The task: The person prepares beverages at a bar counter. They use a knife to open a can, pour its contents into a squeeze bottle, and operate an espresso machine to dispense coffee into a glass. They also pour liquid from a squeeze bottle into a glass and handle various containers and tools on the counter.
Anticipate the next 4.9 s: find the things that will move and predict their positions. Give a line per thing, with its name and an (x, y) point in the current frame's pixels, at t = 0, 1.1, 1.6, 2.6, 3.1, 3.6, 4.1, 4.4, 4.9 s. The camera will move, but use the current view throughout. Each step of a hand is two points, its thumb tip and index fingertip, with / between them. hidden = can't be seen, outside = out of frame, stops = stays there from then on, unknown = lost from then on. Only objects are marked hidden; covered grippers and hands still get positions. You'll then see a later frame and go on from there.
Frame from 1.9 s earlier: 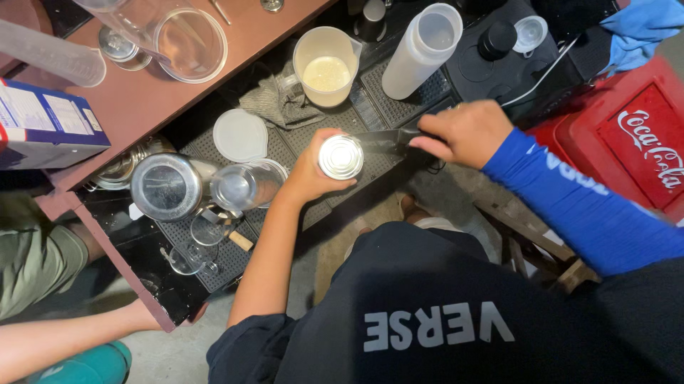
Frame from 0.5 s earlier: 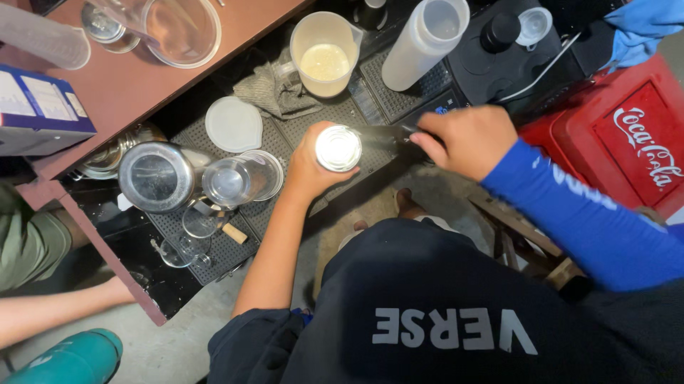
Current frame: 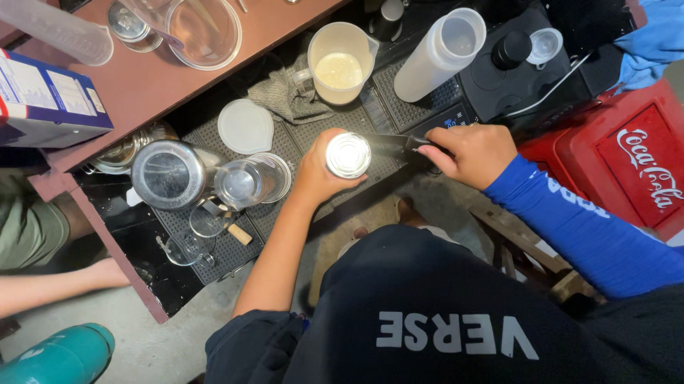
knife with black handle: (406, 141) (410, 135) (407, 137) (402, 141) (401, 134) (400, 138) (397, 128) (398, 132) (401, 142)
left hand: (364, 177)/(342, 132) (365, 185)/(354, 134) (366, 179)/(327, 137) (362, 175)/(330, 140) (357, 183)/(336, 139) (358, 183)/(337, 138) (357, 182)/(337, 137) (359, 180)/(328, 134) (358, 180)/(334, 140)
right hand: (420, 148)/(431, 139) (425, 142)/(444, 131) (422, 147)/(432, 134) (416, 148)/(428, 138) (420, 138)/(432, 123) (417, 146)/(432, 134) (414, 135)/(426, 121) (416, 144)/(430, 133) (418, 147)/(433, 136)

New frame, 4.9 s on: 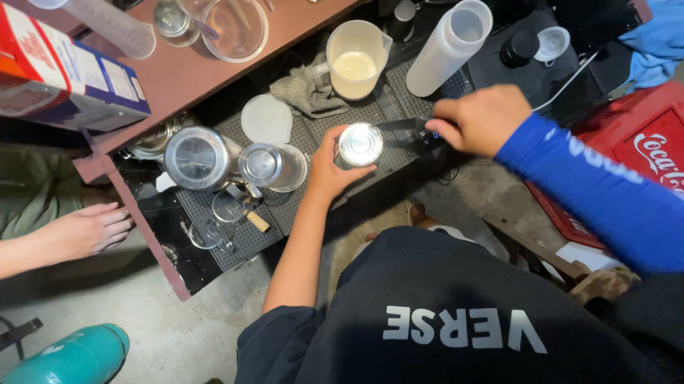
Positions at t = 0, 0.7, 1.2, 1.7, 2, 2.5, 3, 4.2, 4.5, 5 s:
right hand: (432, 127)/(446, 117) (423, 141)/(447, 140) (427, 129)/(440, 118) (430, 118)/(440, 105) (422, 135)/(435, 129) (419, 134)/(435, 124) (420, 122)/(431, 109) (426, 119)/(440, 106) (422, 124)/(447, 119) (425, 125)/(450, 114)

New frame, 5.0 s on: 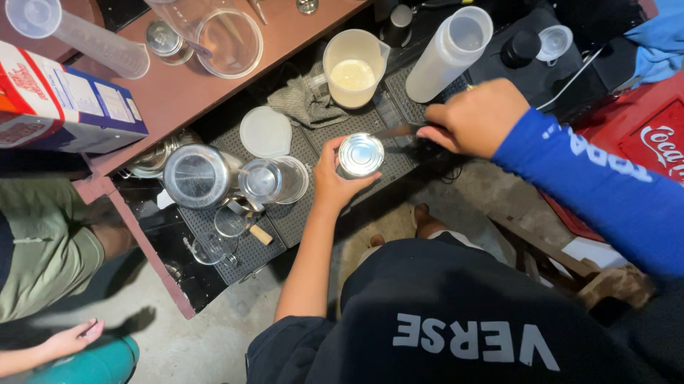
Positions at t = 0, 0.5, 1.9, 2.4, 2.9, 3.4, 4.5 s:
knife with black handle: (408, 130) (412, 126) (414, 126) (416, 134) (427, 166) (443, 168) (445, 182)
left hand: (379, 174)/(348, 140) (380, 176)/(352, 138) (377, 181)/(359, 138) (378, 182)/(357, 139) (376, 184)/(327, 134) (359, 169)/(316, 140) (331, 186)/(318, 172)
right hand: (428, 137)/(452, 124) (427, 133)/(454, 119) (428, 136)/(453, 121) (433, 141)/(454, 127) (442, 170)/(446, 173) (463, 176)/(467, 175) (472, 196)/(462, 177)

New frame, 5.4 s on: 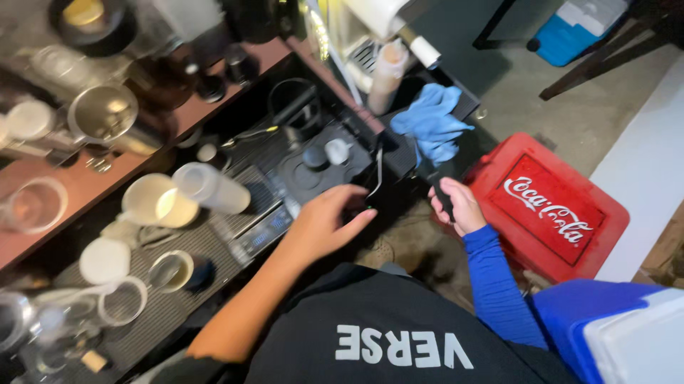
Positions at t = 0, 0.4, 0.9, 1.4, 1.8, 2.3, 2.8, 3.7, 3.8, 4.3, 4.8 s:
tin can with blue and yellow label: (182, 272) (182, 272) (182, 272) (182, 272) (182, 272) (182, 272) (182, 272) (200, 271) (194, 275) (208, 251) (263, 139)
knife with black handle: (430, 176) (447, 143) (437, 143) (444, 155) (456, 157) (461, 110) hidden hidden hidden hidden hidden
open translucent squeeze bottle: (212, 189) (212, 189) (212, 189) (212, 189) (212, 189) (212, 189) (212, 189) (212, 189) (212, 189) (212, 189) (233, 180)
blue cloth: (432, 122) (452, 114) (440, 116) (454, 106) (455, 109) (447, 113) (447, 121) stops
left hand: (366, 218)/(357, 196) (442, 148)/(430, 115) (418, 141)/(398, 118) (450, 125)/(449, 122) (445, 127)/(449, 123) (447, 157)/(444, 134) (370, 217)/(363, 206) (222, 275)/(170, 274) (216, 282)/(162, 273) (218, 292)/(152, 225) (258, 197)/(198, 174)
right hand: (442, 183)/(431, 194) (451, 148)/(447, 158) (446, 153)/(444, 162) (448, 157)/(447, 167) (468, 165)/(468, 178) (466, 125)/(465, 129) (406, 123)/(421, 136) (228, 288)/(205, 250) (219, 294)/(196, 250) (229, 278)/(220, 213) (270, 178)/(263, 106)

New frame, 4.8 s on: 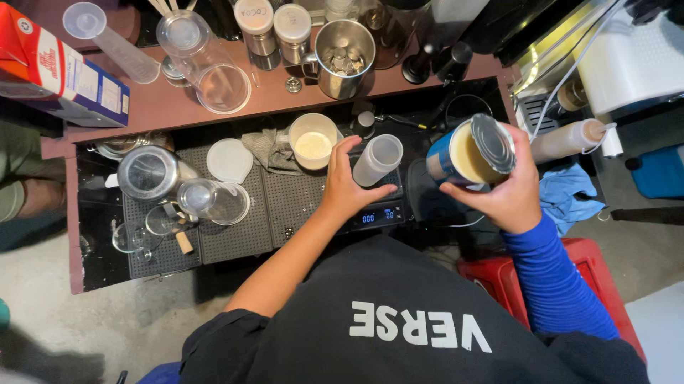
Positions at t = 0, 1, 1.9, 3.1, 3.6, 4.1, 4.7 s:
tin can with blue and yellow label: (467, 154) (476, 109) (476, 91) (500, 85) (497, 88) (485, 105) (508, 112)
open translucent squeeze bottle: (377, 160) (413, 147) (405, 152) (406, 158) (406, 160) (407, 165) (410, 166)
left hand: (390, 187)/(355, 139) (422, 175)/(394, 119) (415, 179)/(388, 120) (417, 184)/(392, 127) (414, 185)/(390, 127) (419, 187)/(394, 128) (422, 188)/(397, 130)
right hand: (444, 187)/(489, 126) (474, 141)/(492, 63) (486, 122)/(498, 42) (528, 116)/(518, 41) (533, 107)/(507, 52) (517, 109)/(466, 106) (517, 106)/(461, 107)

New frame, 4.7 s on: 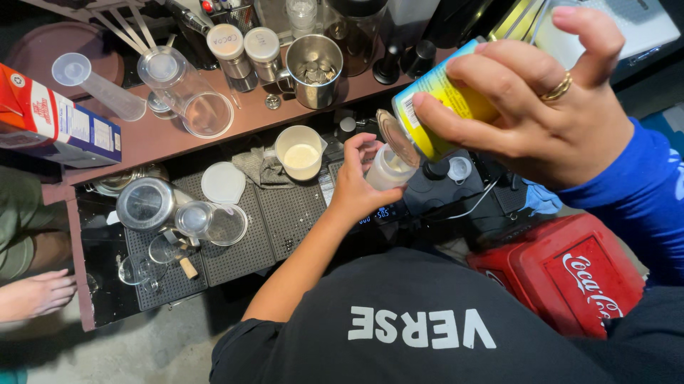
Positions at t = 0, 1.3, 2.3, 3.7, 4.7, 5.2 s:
tin can with blue and yellow label: (447, 103) (439, 137) (429, 181) (363, 167) stops
open translucent squeeze bottle: (390, 169) (392, 175) (373, 204) (270, 205) stops
blue cloth: (542, 198) (542, 198) (542, 198) (574, 168) outside (572, 190)
capped squeeze bottle of brown sauce: hidden hidden (538, 121) (538, 121) (548, 114) (628, 106)
left hand: (404, 188)/(372, 137) (410, 194)/(379, 141) (384, 228)/(357, 175) (416, 231)/(411, 205) (553, 152)/(550, 157) (463, 198)/(460, 207)
right hand: (463, 98)/(412, 106) (461, 169)/(435, 95) (445, 152)/(419, 180) (535, 186)/(557, 167) (539, 136)/(572, 101) (610, 120)/(633, 57)

